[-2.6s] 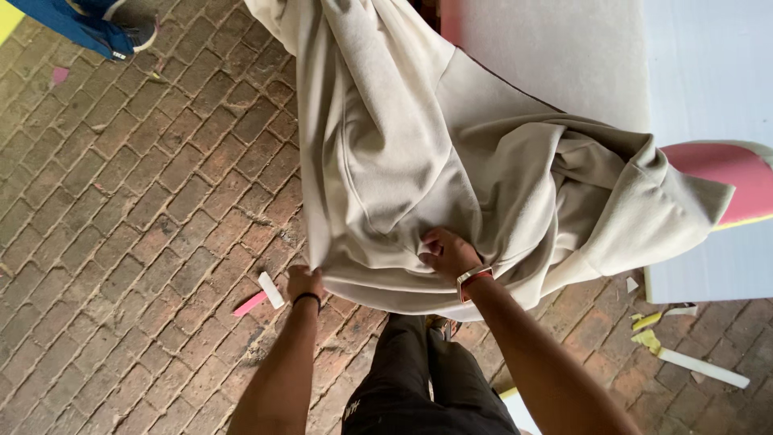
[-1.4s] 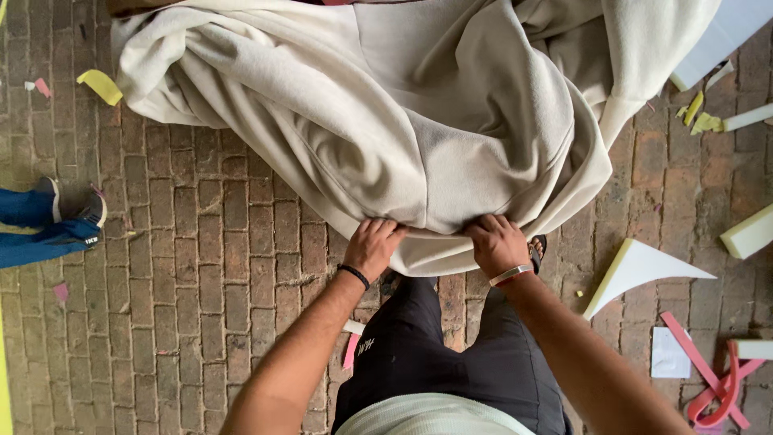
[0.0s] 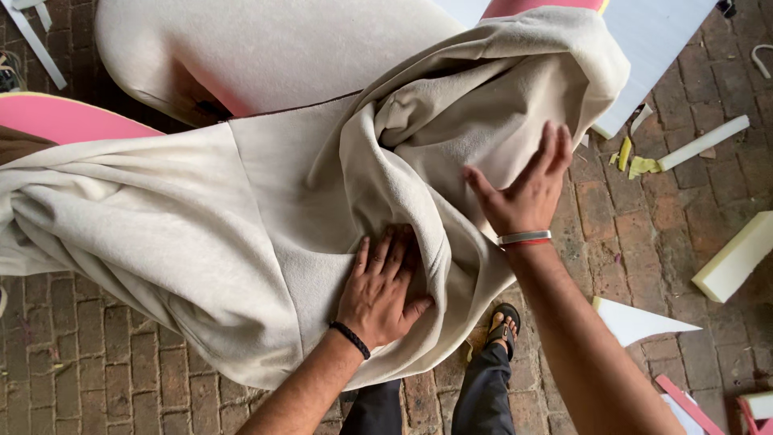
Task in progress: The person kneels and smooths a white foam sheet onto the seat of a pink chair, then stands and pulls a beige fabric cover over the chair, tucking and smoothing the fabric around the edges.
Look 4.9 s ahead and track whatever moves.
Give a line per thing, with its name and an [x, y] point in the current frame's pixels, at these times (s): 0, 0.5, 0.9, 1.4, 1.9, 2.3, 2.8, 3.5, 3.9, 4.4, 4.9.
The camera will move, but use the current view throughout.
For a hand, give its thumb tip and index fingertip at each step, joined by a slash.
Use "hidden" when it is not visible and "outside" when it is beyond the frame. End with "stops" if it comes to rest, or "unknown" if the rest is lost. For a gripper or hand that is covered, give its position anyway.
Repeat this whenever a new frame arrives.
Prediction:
beige fabric cover: [308, 224] [312, 206] [314, 193] [322, 191] [302, 170] [331, 190] [333, 209] [329, 235] [310, 244] [334, 218] [336, 215]
left hand: [428, 304]/[407, 251] [429, 298]/[407, 239] [428, 210]/[393, 161] [448, 138]/[427, 127] [458, 150]/[439, 130] [354, 353]/[327, 330] [311, 356]/[309, 356] [291, 363]/[282, 345] [195, 290]/[214, 295] [244, 260]/[229, 271] [235, 303]/[244, 315]
right hand: [463, 169]/[553, 120] [684, 65]/[684, 68] [508, 166]/[564, 123] [567, 158]/[582, 150] [514, 216]/[506, 234] [458, 260]/[490, 258] [396, 326]/[391, 342] [446, 350]/[459, 347] [351, 273]/[378, 211] [399, 178]/[405, 179] [354, 359]/[358, 350]

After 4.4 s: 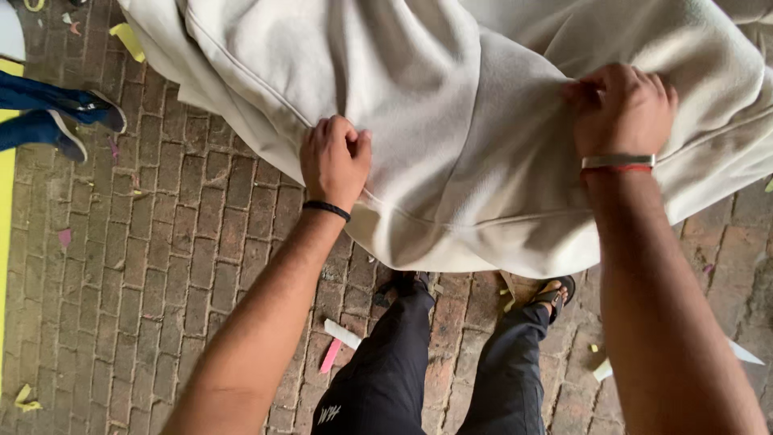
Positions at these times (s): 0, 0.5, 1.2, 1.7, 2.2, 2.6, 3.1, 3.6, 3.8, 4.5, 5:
beige fabric cover: [483, 109] [483, 108] [472, 122] [476, 115] [469, 119] [471, 113] [479, 102] [503, 93] [498, 100] [501, 80] [531, 47]
left hand: [369, 129]/[352, 134] [343, 172]/[345, 188] [333, 189]/[316, 184] [435, 254]/[420, 197] [433, 260]/[437, 245] [433, 262]/[432, 261] [561, 247]/[540, 211] [573, 230]/[560, 168] [574, 227]/[568, 167] [727, 141]/[750, 87] [700, 136]/[702, 100]
right hand: [576, 83]/[583, 87] [452, 264]/[461, 256] [491, 273]/[504, 271] [642, 253]/[632, 263] [546, 217]/[603, 220] [586, 198]/[609, 209] [641, 218]/[639, 208] outside outside outside outside

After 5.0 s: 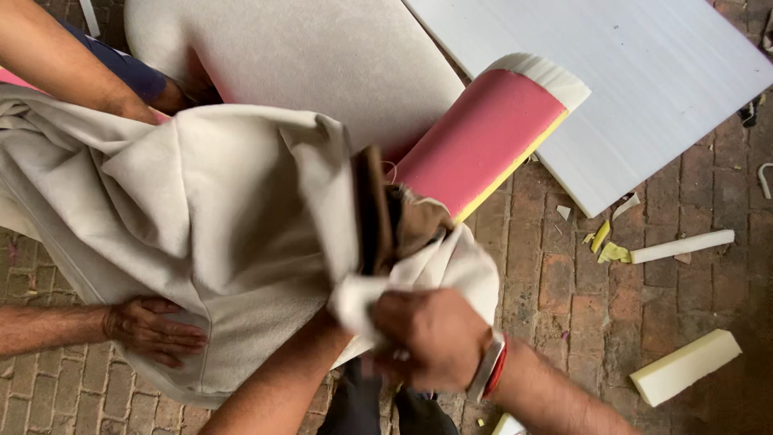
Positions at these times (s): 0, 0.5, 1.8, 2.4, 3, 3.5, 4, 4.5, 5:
beige fabric cover: [242, 248] [231, 244] [295, 191] [307, 186] [311, 191] [333, 182] [323, 192] [298, 203] [298, 217]
left hand: [420, 279]/[426, 248] [418, 281]/[420, 250] [487, 196]/[481, 180] [490, 190]/[484, 167] [492, 190]/[493, 156] [497, 188]/[493, 138] [488, 192]/[485, 152] [505, 168]/[500, 147] [247, 326]/[215, 331]
right hand: [396, 288]/[403, 268] [417, 243]/[420, 218] [554, 101]/[547, 107] [507, 64]/[524, 62] [556, 137]/[554, 142] [550, 128]/[553, 126] [594, 77]/[592, 72] [412, 175]/[394, 146] [362, 190]/[349, 164]

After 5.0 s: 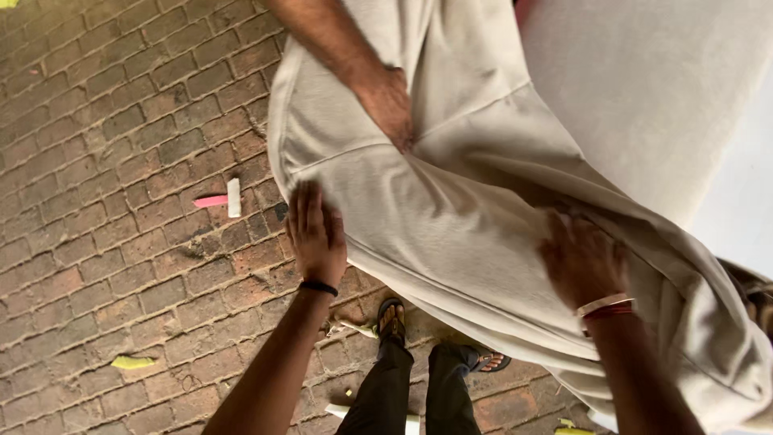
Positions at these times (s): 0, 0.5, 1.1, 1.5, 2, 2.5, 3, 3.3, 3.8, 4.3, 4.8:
beige fabric cover: [465, 193] [433, 165] [424, 144] [421, 131] [417, 142] [397, 130] [387, 128] [404, 122] [391, 125] [385, 137] [391, 135]
left hand: [342, 207]/[322, 180] [314, 169]/[327, 170] [314, 185]/[333, 202] [321, 183]/[340, 199] [320, 185]/[320, 196] [323, 173]/[329, 184] [287, 175]/[305, 181] [291, 172]/[316, 183] [296, 170]/[318, 179] [322, 227]/[331, 229] [346, 230]/[347, 245]
right hand: [526, 240]/[542, 208] [298, 186]/[290, 138] [305, 201]/[294, 153] [302, 135]/[292, 91] [327, 267]/[327, 241] [323, 228]/[348, 198] [319, 206]/[338, 194] [283, 262]/[290, 252] [330, 240]/[317, 225] [372, 289]/[344, 256] [340, 219]/[305, 195]

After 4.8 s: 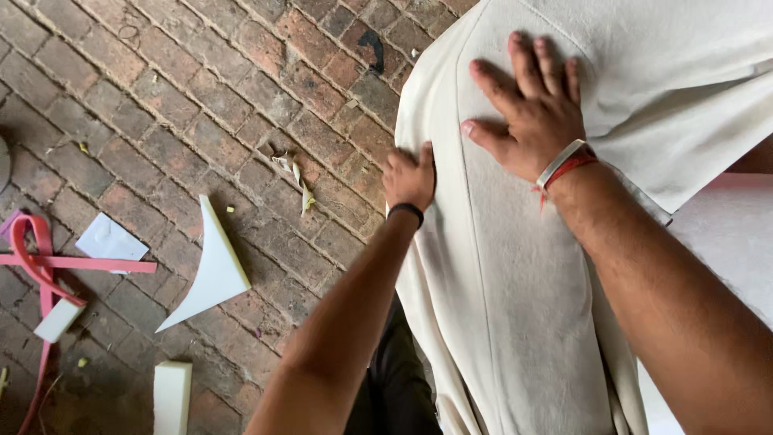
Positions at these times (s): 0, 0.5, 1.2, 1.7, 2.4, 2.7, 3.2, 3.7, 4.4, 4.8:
beige fabric cover: [580, 145] [566, 173] [601, 149] [557, 116] [605, 209] [586, 262] [578, 341] [576, 353] [553, 416] outside
left hand: [424, 146]/[402, 155] [408, 173]/[401, 181] [392, 161]/[383, 170] [395, 165]/[385, 171] [499, 415]/[465, 338] outside/[485, 430] outside outside outside outside
right hand: [465, 138]/[471, 79] [441, 237]/[436, 190] [467, 295]/[463, 220] [539, 137]/[533, 110] [566, 343]/[556, 255] outside/[545, 422] outside outside outside outside

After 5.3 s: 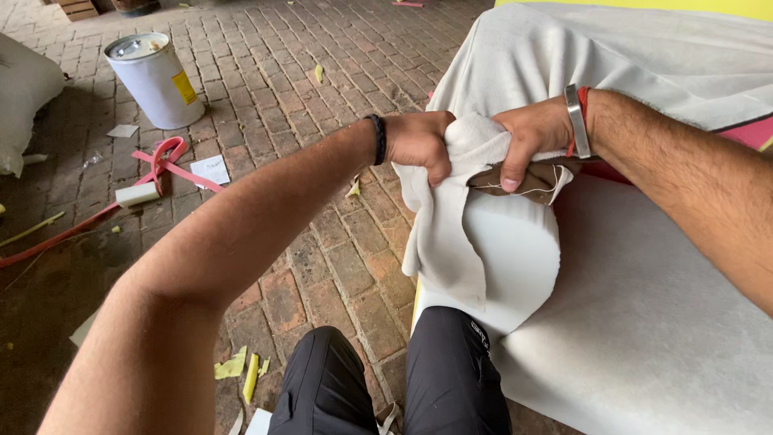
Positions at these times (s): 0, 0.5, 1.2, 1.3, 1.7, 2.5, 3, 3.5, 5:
beige fabric cover: [556, 85] [575, 83] [556, 129] [555, 129] [548, 131] [546, 135] [535, 132] [545, 137] [558, 169]
left hand: [435, 183]/[451, 168] [442, 204]/[454, 190] [451, 275]/[457, 254] [452, 276]/[458, 252] [460, 269]/[463, 244] [451, 284]/[453, 260] [451, 286]/[446, 262] [448, 290]/[454, 265] [492, 300]/[489, 259]
right hand: [510, 185]/[482, 175] [521, 213]/[487, 202] [514, 268]/[500, 250] [513, 263]/[498, 248] [516, 262]/[506, 243] [486, 262]/[483, 241] [504, 252]/[468, 252] [485, 273]/[483, 293] [539, 270]/[542, 264]

